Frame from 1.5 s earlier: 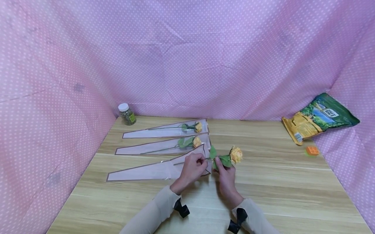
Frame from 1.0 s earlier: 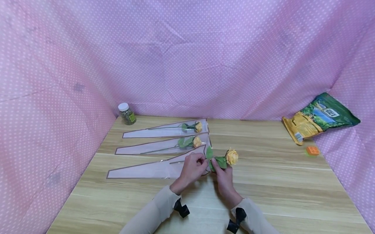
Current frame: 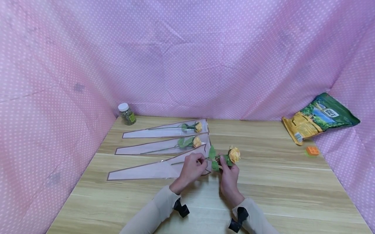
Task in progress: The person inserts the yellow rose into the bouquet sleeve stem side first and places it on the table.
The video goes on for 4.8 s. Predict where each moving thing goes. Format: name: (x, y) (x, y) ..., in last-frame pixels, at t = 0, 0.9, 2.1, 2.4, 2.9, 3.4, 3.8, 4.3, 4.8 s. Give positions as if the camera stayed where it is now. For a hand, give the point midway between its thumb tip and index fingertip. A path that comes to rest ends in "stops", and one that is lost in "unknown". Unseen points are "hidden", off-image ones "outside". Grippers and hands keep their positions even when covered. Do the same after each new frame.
clear bouquet sleeve: (167, 168) (167, 174) (167, 181) (166, 181) (167, 182) (166, 182) (167, 180) stops
right hand: (220, 155) (221, 154) (222, 155) (219, 156) (221, 155) (218, 157) (218, 156) (217, 156) (212, 159)

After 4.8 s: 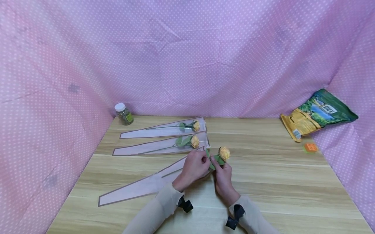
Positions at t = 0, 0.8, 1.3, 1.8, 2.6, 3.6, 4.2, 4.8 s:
yellow rose: (213, 159) (214, 157) (214, 156) (213, 155) (215, 155) (211, 156) (209, 157) (204, 160)
left hand: (207, 163) (209, 162) (200, 163) (197, 165) stops
right hand: (211, 157) (213, 158) (213, 156) (215, 154) (227, 152) (229, 150) (225, 153) (220, 155)

